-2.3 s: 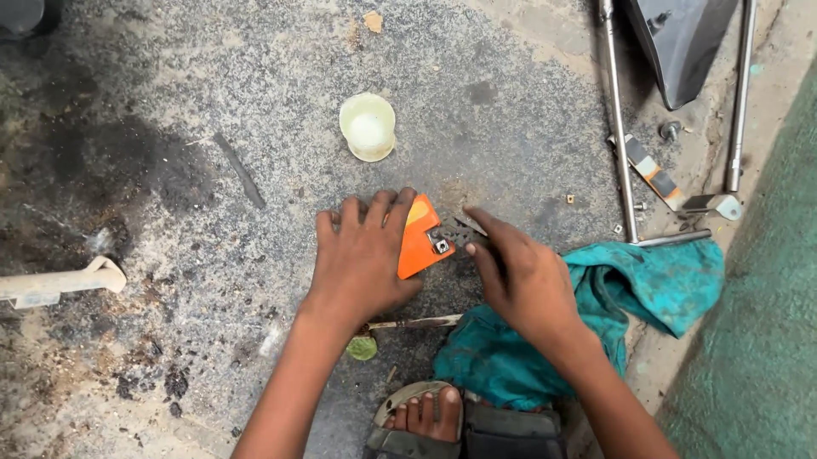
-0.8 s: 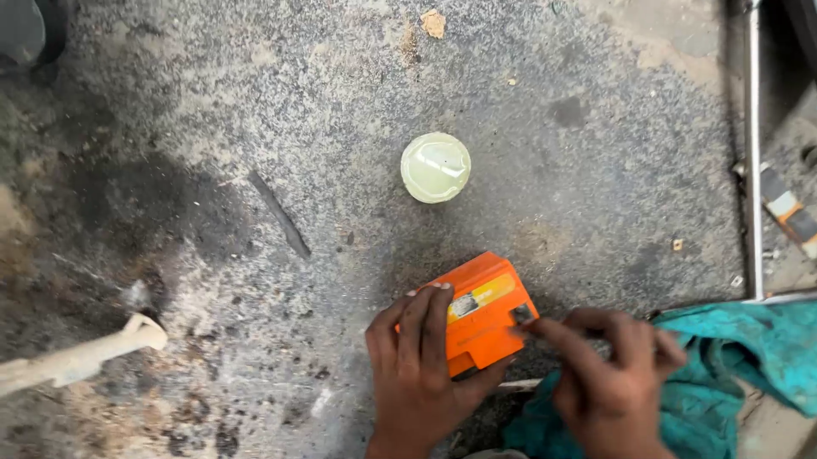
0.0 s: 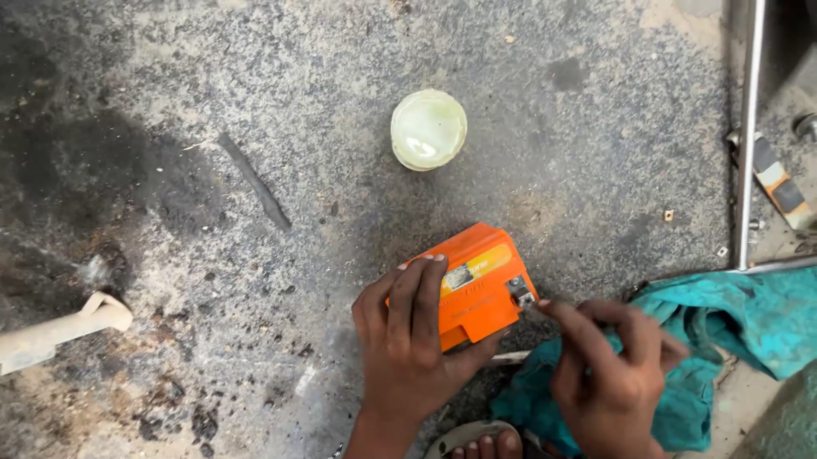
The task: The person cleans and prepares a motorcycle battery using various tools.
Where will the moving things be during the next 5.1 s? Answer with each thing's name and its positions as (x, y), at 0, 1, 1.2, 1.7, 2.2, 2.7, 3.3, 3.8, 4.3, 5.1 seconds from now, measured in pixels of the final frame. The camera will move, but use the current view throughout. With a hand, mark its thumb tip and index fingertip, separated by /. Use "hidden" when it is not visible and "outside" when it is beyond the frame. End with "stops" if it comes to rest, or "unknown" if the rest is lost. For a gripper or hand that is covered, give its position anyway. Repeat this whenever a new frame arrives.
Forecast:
orange motorcycle battery: (462, 288) (454, 281) (453, 280) (452, 281) (455, 285) (452, 274) (456, 271) (468, 295) (514, 305) (486, 290)
flat metal saw blade: (610, 329) (557, 336) (553, 333) (555, 336) (552, 330) (548, 334) (554, 318) (516, 305) (533, 311) (579, 327)
left hand: (498, 324)/(436, 258) (493, 319)/(434, 255) (492, 322)/(432, 255) (488, 322)/(432, 255) (489, 321)/(435, 253) (488, 309)/(431, 241) (487, 302)/(429, 239) (493, 309)/(432, 244) (544, 289)/(480, 209) (516, 325)/(457, 266)
right hand: (570, 329)/(556, 302) (535, 317)/(545, 278) (533, 314)/(548, 279) (533, 311)/(543, 277) (539, 313)/(551, 277) (531, 314)/(547, 280) (537, 300)/(552, 267) (513, 300)/(510, 275) unknown

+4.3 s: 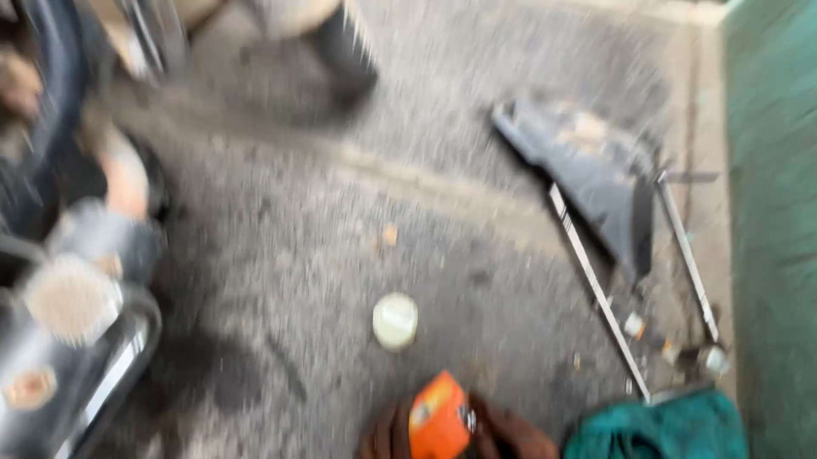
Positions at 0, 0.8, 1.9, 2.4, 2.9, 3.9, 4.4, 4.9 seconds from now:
orange motorcycle battery: (438, 418) (431, 429) (424, 390) (405, 404) (461, 417) (452, 416) stops
flat metal saw blade: outside (496, 441) (500, 388) (479, 411) (537, 434) (528, 436) (528, 438) (561, 406)
left hand: (455, 405)/(404, 359) (461, 458)/(407, 411) (424, 397)/(416, 358) (460, 429)/(396, 393) outside/(448, 385) (486, 457)/(451, 397) stops

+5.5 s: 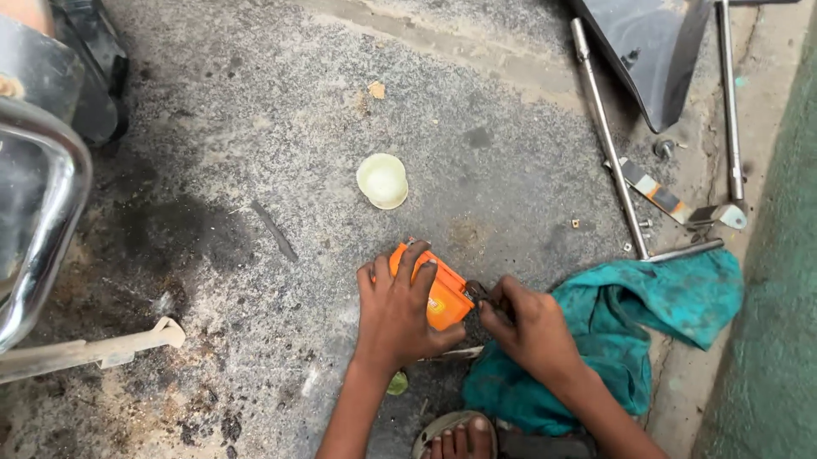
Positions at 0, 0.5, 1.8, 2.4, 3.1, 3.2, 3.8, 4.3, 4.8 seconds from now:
flat metal saw blade: (508, 316) (579, 241) (512, 300) (494, 318) (554, 284) (558, 304) (536, 322) (540, 320) (546, 327)
left hand: (459, 331)/(430, 269) (458, 345)/(434, 273) (476, 317)/(440, 258) (475, 321)/(434, 258) (471, 321)/(432, 259) (471, 320)/(434, 259) (472, 321)/(434, 259) (472, 316)/(431, 257) (475, 315)/(432, 252)
right hand: (483, 308)/(502, 304) (571, 245)/(579, 252) (506, 312)/(507, 300) (484, 316)/(496, 312) (621, 321)/(541, 277) (566, 323)/(549, 292) (491, 321)/(494, 300) (495, 314)/(511, 314) (499, 313)/(502, 306)

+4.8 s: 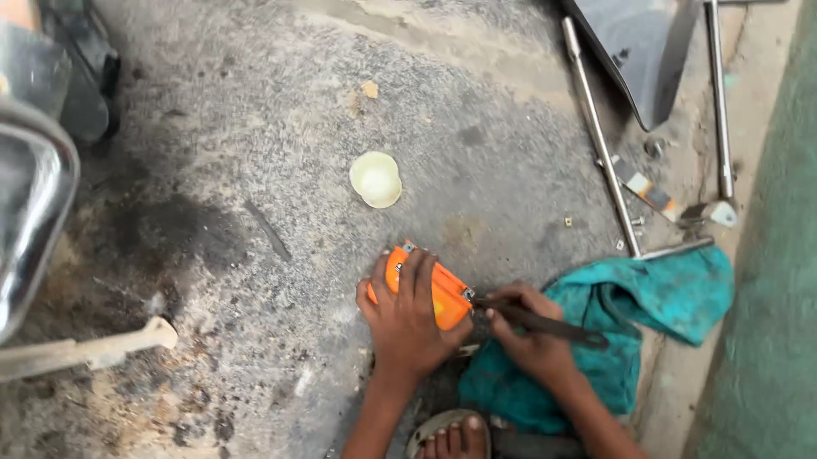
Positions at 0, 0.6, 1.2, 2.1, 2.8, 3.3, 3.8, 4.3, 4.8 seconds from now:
flat metal saw blade: (539, 321) (541, 320) (552, 320) (539, 316) (544, 310) (563, 267) (535, 298) (513, 312) (509, 319)
right hand: (492, 309)/(495, 301) (484, 301)/(486, 295) (490, 302)/(493, 302) (479, 301)/(485, 297) (494, 288)/(495, 287) (528, 291)/(527, 268) (517, 294)/(528, 290) (502, 318)/(493, 287) (493, 321)/(481, 291)

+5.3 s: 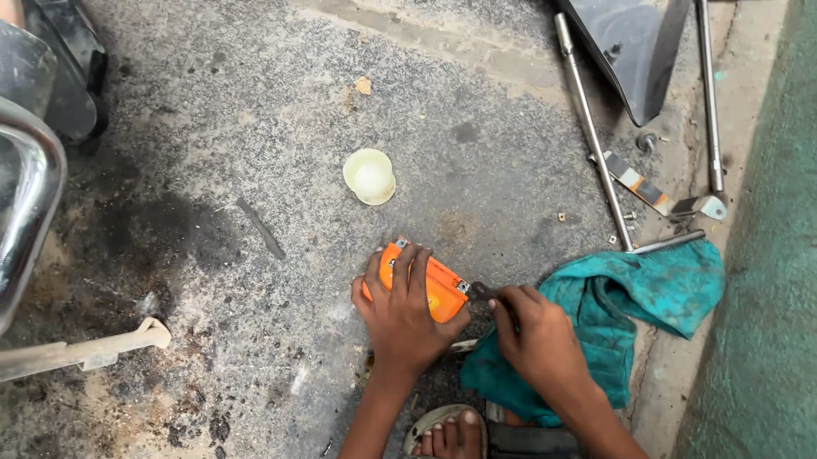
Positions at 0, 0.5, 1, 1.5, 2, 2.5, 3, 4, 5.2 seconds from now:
orange motorcycle battery: (417, 280) (415, 281) (418, 282) (417, 288) (417, 285) (428, 314) (429, 320) (428, 295) (398, 283)
flat metal saw blade: (511, 316) (502, 316) (534, 284) (500, 341) (502, 335) (528, 335) (512, 344) (467, 246) (453, 339)
left hand: (466, 308)/(423, 251) (464, 309)/(422, 252) (461, 311)/(421, 253) (455, 323)/(427, 254) (458, 326)/(433, 260) (450, 345)/(417, 275) (433, 334)/(379, 293) (445, 336)/(398, 315) (419, 326)/(363, 284)
right hand: (493, 305)/(494, 298) (473, 305)/(474, 296) (508, 278)/(511, 273) (481, 314)/(480, 308) (479, 311)/(471, 302) (498, 316)/(498, 304) (494, 312)/(486, 308) (433, 239)/(433, 231) (432, 335)/(430, 316)

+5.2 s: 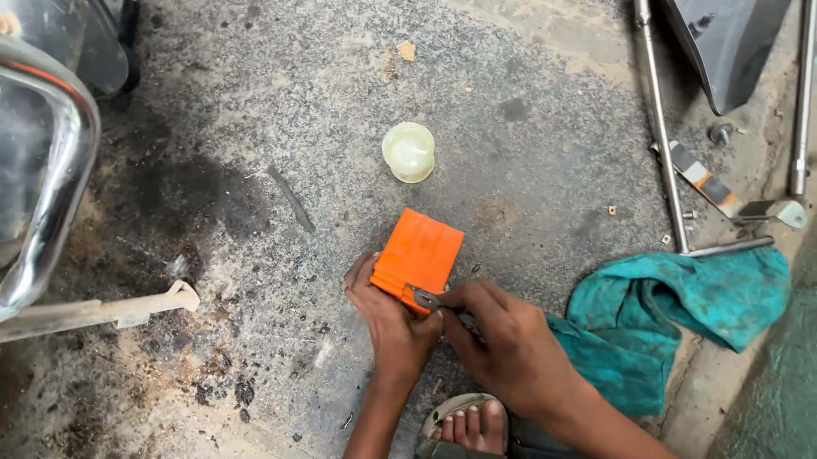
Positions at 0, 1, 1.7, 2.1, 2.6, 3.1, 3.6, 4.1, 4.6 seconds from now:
orange motorcycle battery: (417, 260) (426, 249) (434, 239) (449, 263) (445, 284) (452, 281) (447, 279) (434, 254) (431, 261)
flat metal saw blade: (470, 326) (476, 298) (510, 295) (571, 279) (548, 281) (569, 249) (554, 253) (550, 272) (502, 205)
teal rag: (632, 316) (632, 316) (632, 316) (632, 316) (632, 316) (632, 316) (632, 316) (632, 308) (623, 276)
left hand: (436, 305)/(382, 258) (443, 284)/(391, 242) (456, 278)/(396, 224) (465, 290)/(420, 220) (454, 329)/(398, 268) (445, 323)/(404, 267) (449, 322)/(401, 266) (449, 295)/(406, 219) (440, 278)/(403, 210)
right hand: (447, 320)/(447, 301) (452, 288)/(454, 273) (477, 289)/(480, 274) (546, 284)/(554, 267) (525, 283)/(534, 261) (523, 248)/(537, 237) (523, 249)/(532, 240) (521, 281)/(508, 266) (478, 251)/(455, 236)

